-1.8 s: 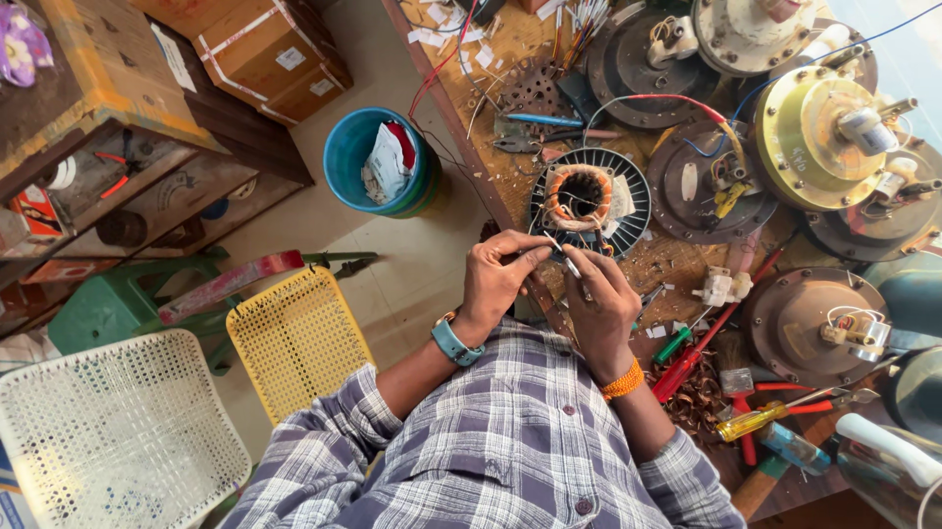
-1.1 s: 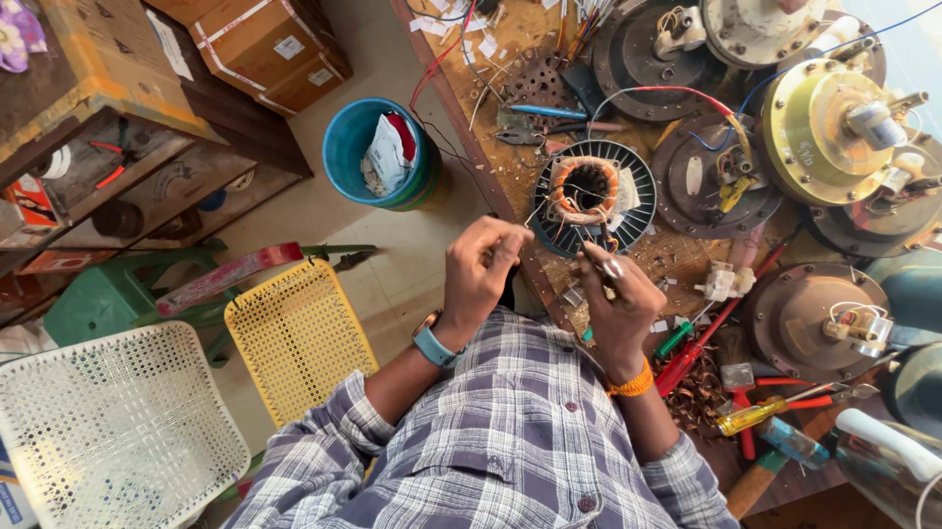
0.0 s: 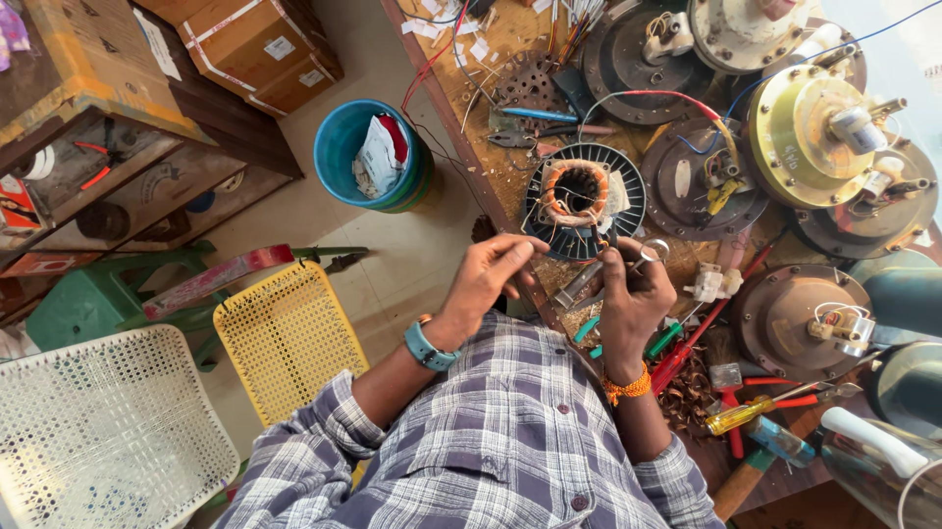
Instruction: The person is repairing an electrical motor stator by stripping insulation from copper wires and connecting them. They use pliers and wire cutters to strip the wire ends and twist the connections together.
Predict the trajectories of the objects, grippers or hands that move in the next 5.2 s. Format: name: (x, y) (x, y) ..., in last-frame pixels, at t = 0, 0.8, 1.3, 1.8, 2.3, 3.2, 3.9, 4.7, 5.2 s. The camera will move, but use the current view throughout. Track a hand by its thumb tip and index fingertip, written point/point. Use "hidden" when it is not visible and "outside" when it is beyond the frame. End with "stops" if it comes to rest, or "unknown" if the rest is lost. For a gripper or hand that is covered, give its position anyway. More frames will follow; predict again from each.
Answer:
small silver scissors: (630, 257) (578, 258) (571, 253) (571, 255) (589, 271) (591, 282) (661, 281) (630, 185) (630, 185)
left hand: (524, 245)/(544, 250) (542, 249)/(547, 257) (534, 247)/(539, 238) (529, 254)/(543, 234) (521, 261)/(537, 242) (538, 277)/(552, 260) (528, 204)/(562, 181) (529, 186)/(533, 181) (532, 196)/(538, 185)
right hand: (612, 253)/(614, 241) (567, 259)/(566, 248) (559, 251)/(560, 238) (557, 250)/(559, 236) (571, 263)/(573, 248) (575, 280)/(574, 262) (686, 272)/(693, 264) (575, 324)/(580, 314) (557, 261)/(574, 254)

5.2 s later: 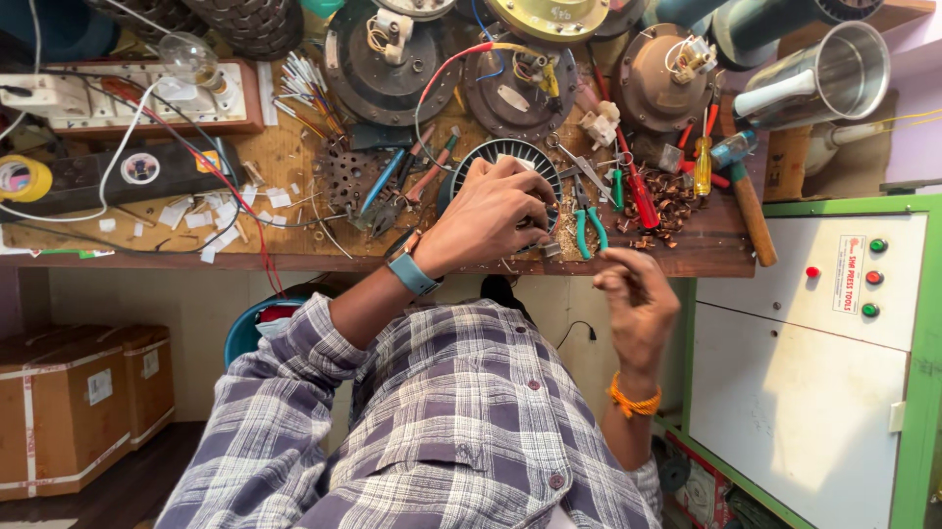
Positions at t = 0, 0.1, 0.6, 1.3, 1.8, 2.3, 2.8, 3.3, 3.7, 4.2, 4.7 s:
right hand: (607, 268)/(610, 251) (583, 262)/(592, 239) (565, 246)/(574, 221) (588, 228)/(582, 228) (566, 242)/(572, 227) (554, 245)/(560, 227) (570, 228)/(553, 233) (554, 245)/(563, 235) (568, 231)/(554, 229) (556, 241)/(563, 234) (550, 241)/(560, 224)

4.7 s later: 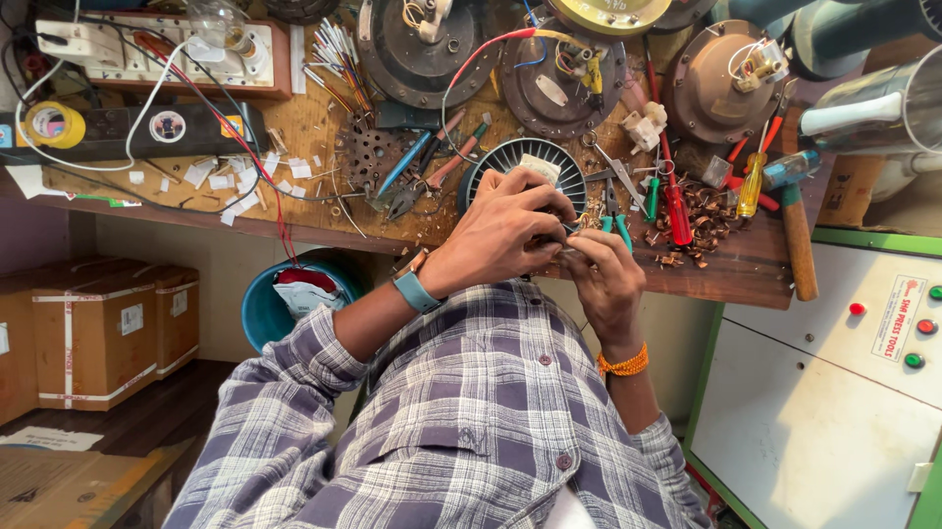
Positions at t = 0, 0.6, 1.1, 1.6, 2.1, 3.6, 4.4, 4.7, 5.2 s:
right hand: (561, 251)/(572, 235) (580, 239)/(572, 227) (567, 244)/(574, 239) (565, 241)/(578, 218) (575, 225)/(561, 229) (577, 238)/(576, 218) (569, 236)/(574, 227) (586, 223)/(569, 221) (562, 237)/(573, 227)

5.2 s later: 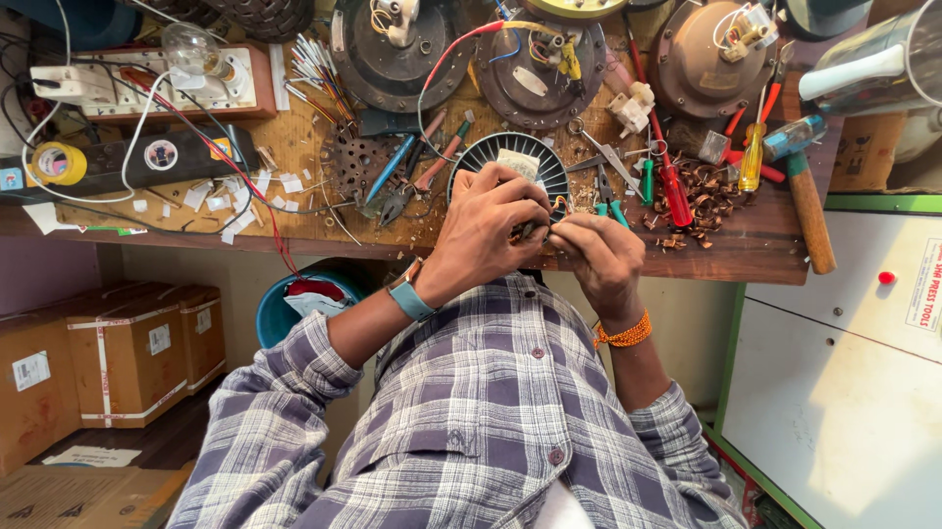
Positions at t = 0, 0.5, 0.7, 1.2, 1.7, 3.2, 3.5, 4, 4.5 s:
small silver scissors: (612, 157) (612, 157) (612, 157) (612, 157) (612, 157) (603, 161) (593, 171) (608, 144) (581, 152)
left hand: (545, 235)/(541, 229) (544, 229)/(541, 222) (545, 234)/(541, 225) (546, 232)/(542, 222) (544, 236)/(541, 224) (515, 289)/(506, 280) (527, 261)/(538, 251) (486, 235)/(502, 218) (512, 254)/(529, 251)
right hand: (550, 235)/(559, 224) (583, 213)/(572, 205) (554, 227)/(561, 213) (572, 213)/(563, 205) (558, 229)/(563, 219) (618, 190)/(615, 153) (622, 174)/(596, 139) (608, 166)/(619, 161) (569, 171)/(556, 161)

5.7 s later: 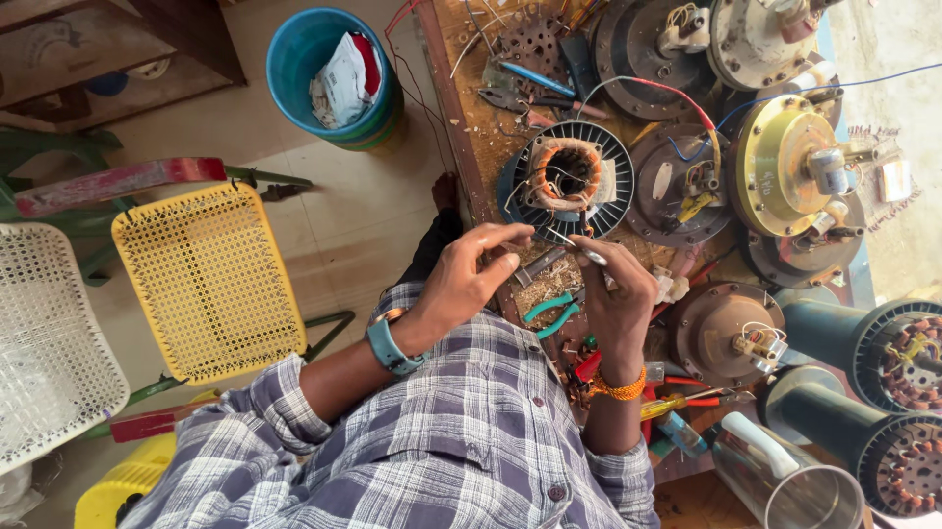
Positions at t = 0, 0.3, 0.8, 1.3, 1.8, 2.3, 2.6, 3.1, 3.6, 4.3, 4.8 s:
small silver scissors: (583, 251) (589, 251) (578, 249) (554, 232) (556, 233) (551, 233) (553, 230) (551, 231) (561, 233) (572, 230) (577, 251)
left hand: (514, 257)/(529, 232) (506, 246)/(505, 243) (528, 235)/(524, 236) (526, 233)/(522, 241) (523, 231)/(519, 239) (520, 228)/(516, 236) (521, 227)/(517, 234) (522, 233)/(517, 240) (515, 241)/(532, 212) (518, 239)/(535, 207) (532, 266)/(543, 232)
right hand: (581, 254)/(579, 235) (578, 248)/(579, 230) (563, 251)/(565, 234) (549, 238)/(552, 221) (555, 240)/(554, 222) (552, 243)/(547, 224) (555, 243)/(550, 224) (553, 246)/(548, 225) (554, 238)/(556, 220) (557, 231)/(563, 216) (559, 247)/(562, 231)

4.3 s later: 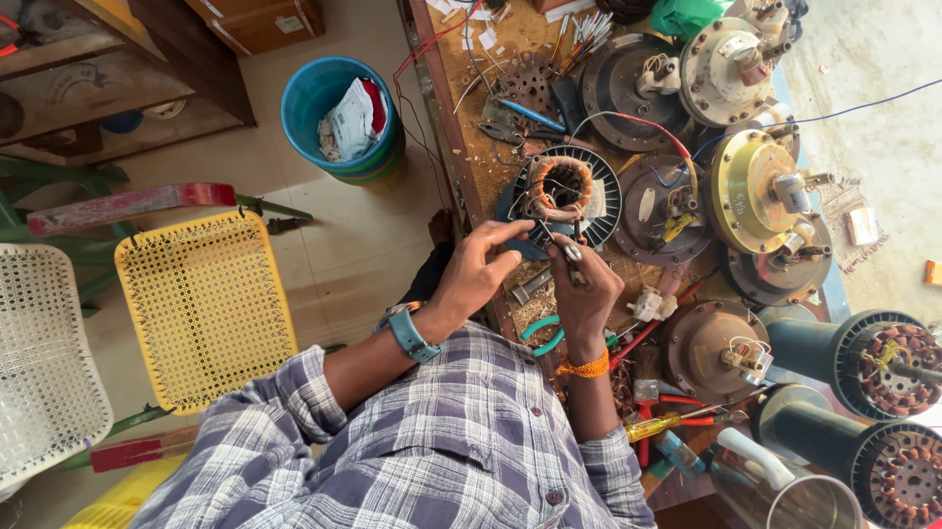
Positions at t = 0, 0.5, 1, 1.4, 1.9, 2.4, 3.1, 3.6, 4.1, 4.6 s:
small silver scissors: (565, 248) (570, 269) (643, 295) (605, 252) stops
short thin insulation sleeve: hidden hidden hidden hidden hidden hidden hidden (502, 65) (494, 144) (495, 219)
left hand: (515, 253)/(531, 223) (529, 276)/(540, 245) (500, 223)/(513, 213) (528, 232)/(545, 220) (557, 254)/(566, 252) (558, 240)/(561, 232) (486, 102)/(504, 90) (508, 85)/(509, 86) (485, 134)/(490, 137) (470, 196)/(490, 198)
right hand: (552, 247)/(557, 232) (554, 262)/(556, 247) (630, 297)/(634, 293) (670, 294)/(676, 283) (610, 341)/(613, 329) (563, 274)/(583, 264) (524, 292)/(526, 286) (522, 266)/(518, 258) (484, 153)/(504, 136) (521, 234)/(507, 231)

